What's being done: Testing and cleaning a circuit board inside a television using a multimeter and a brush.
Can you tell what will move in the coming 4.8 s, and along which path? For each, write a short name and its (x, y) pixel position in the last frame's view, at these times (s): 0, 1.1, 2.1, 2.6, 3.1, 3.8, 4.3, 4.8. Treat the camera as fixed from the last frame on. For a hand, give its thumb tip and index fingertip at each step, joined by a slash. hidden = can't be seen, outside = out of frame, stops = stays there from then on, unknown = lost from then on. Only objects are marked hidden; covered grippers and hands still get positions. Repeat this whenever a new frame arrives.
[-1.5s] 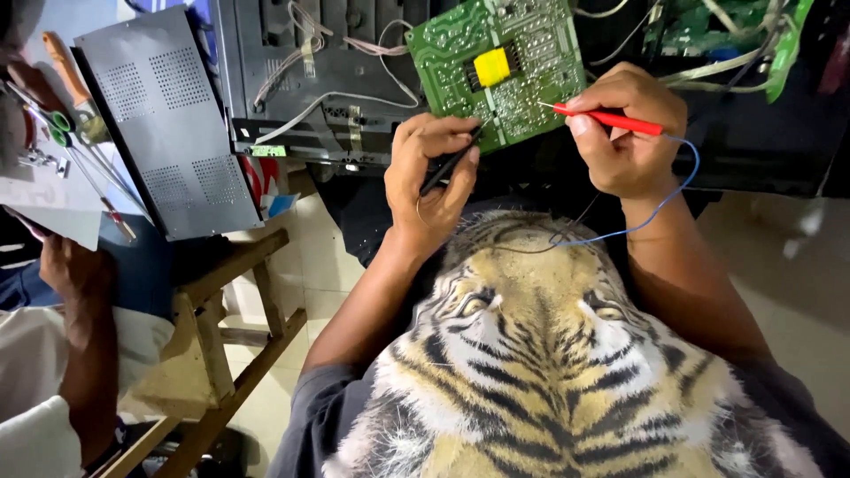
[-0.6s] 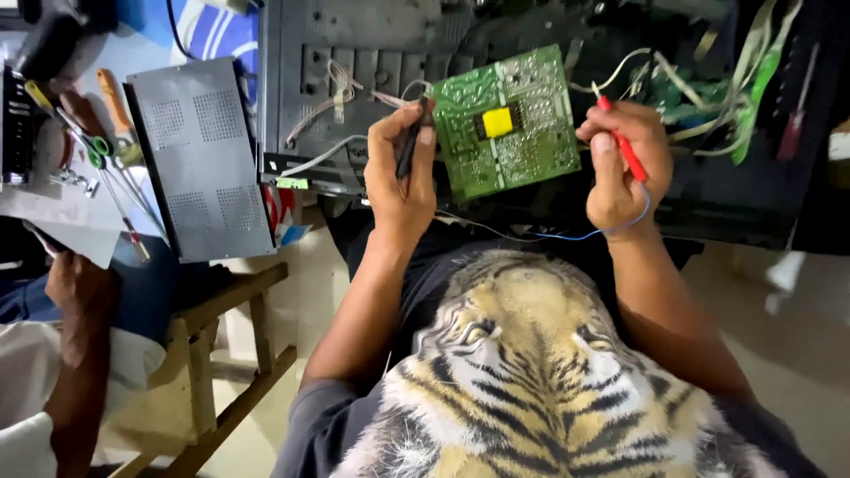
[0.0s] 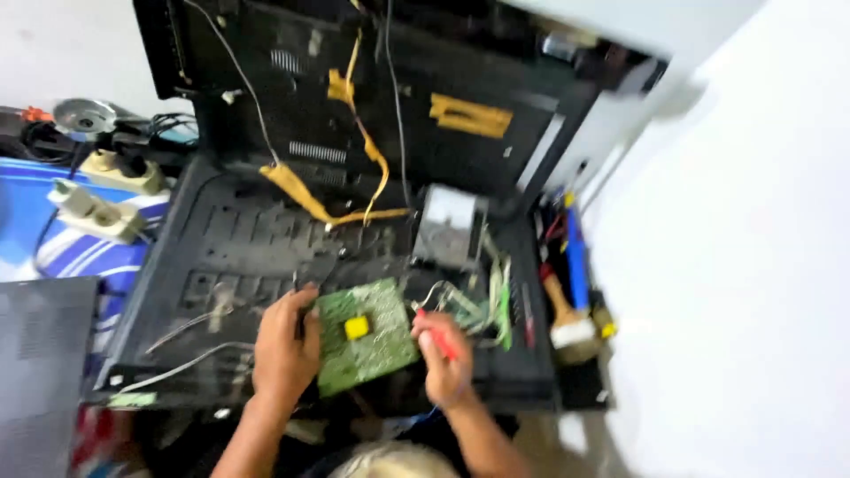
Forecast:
green circuit board with yellow transformer: (364, 335) (386, 319) (389, 322) (397, 330) (401, 335) (406, 346) stops
red multimeter probe: (437, 336) (464, 319) (472, 309) (464, 323) (458, 327) (453, 333) stops
black multimeter probe: (299, 316) (304, 302) (307, 295) (323, 300) (340, 300) (368, 311) (373, 316) (367, 318)
left hand: (312, 315)/(314, 295) (329, 304)/(320, 284) (340, 293)/(324, 278) (358, 305)/(345, 288) (354, 295)/(349, 269) (385, 303)/(387, 278) (391, 313)/(391, 299) (390, 316)/(387, 304)
right hand: (426, 336)/(415, 330) (442, 320)/(439, 307) (440, 306)/(452, 292) (452, 315)/(443, 305) (444, 319)/(436, 308) (433, 321)/(432, 317) stops

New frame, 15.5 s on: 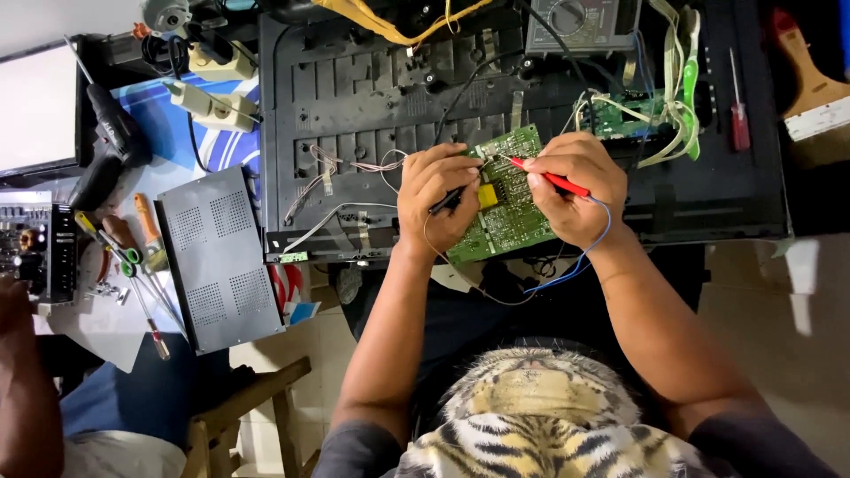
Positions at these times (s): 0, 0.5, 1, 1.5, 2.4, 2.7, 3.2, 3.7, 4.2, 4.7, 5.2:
green circuit board with yellow transformer: (499, 194) (498, 193) (496, 194) (502, 193) (522, 182) (539, 195) (525, 176) (533, 169) stops
red multimeter probe: (551, 178) (551, 177) (559, 174) (581, 160) (633, 187) (627, 159) (595, 153) (557, 190) (548, 193) (542, 198) (541, 198)
black multimeter probe: (452, 197) (449, 195) (443, 190) (441, 171) (440, 199) (469, 235) (460, 213) (461, 220) (447, 185) (450, 193) (451, 197)
left hand: (478, 176)/(479, 176) (479, 176)/(478, 175) (471, 174)/(470, 171) (461, 159)/(458, 150) (465, 194)/(461, 180) (490, 231)/(490, 219) (482, 212)/(476, 192) (483, 213)/(479, 198) (470, 181)/(468, 172) (473, 183)/(471, 179) (476, 185)/(475, 177)
right hand: (533, 167)/(528, 169) (534, 167)/(528, 167) (539, 165)/(535, 166) (556, 161)/(540, 153) (590, 212)/(606, 180) (590, 181)/(602, 151) (561, 152)/(579, 136) (545, 189)/(540, 179) (534, 195)/(529, 186) (527, 196)/(522, 191) (527, 194)/(523, 189)

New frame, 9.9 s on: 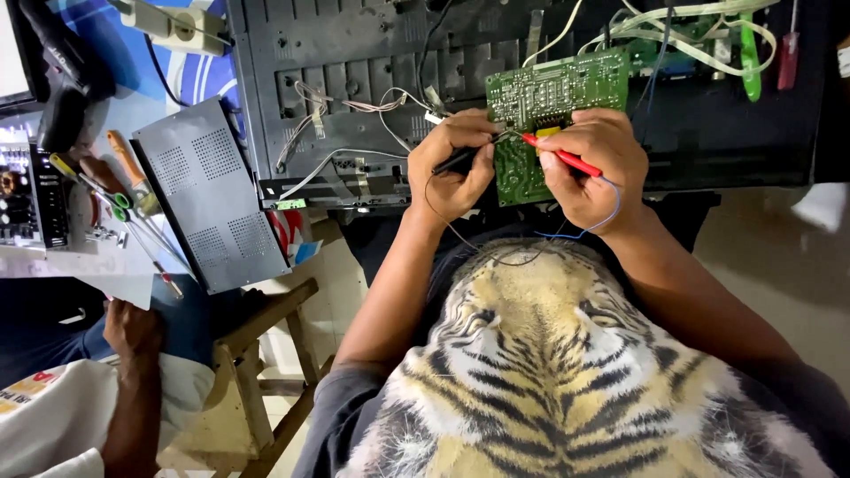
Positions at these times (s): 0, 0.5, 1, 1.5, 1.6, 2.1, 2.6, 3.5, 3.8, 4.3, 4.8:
red multimeter probe: (562, 155) (559, 150) (555, 148) (556, 150) (556, 150) (564, 148) (552, 144) stops
left hand: (494, 143)/(491, 140) (496, 147)/(493, 143) (495, 146)/(494, 143) (499, 147)/(496, 143) (497, 147)/(494, 143) (498, 144)/(492, 141) (480, 136)/(476, 130) (483, 138)/(480, 134) (483, 137)/(480, 133) (485, 138)/(482, 134) (476, 136)/(475, 134)
right hand: (546, 152)/(543, 147) (541, 147)/(541, 141) (541, 145)/(538, 137) (539, 147)/(538, 139) (541, 147)/(538, 139) (546, 147)/(548, 138) (543, 146)/(538, 132) stops

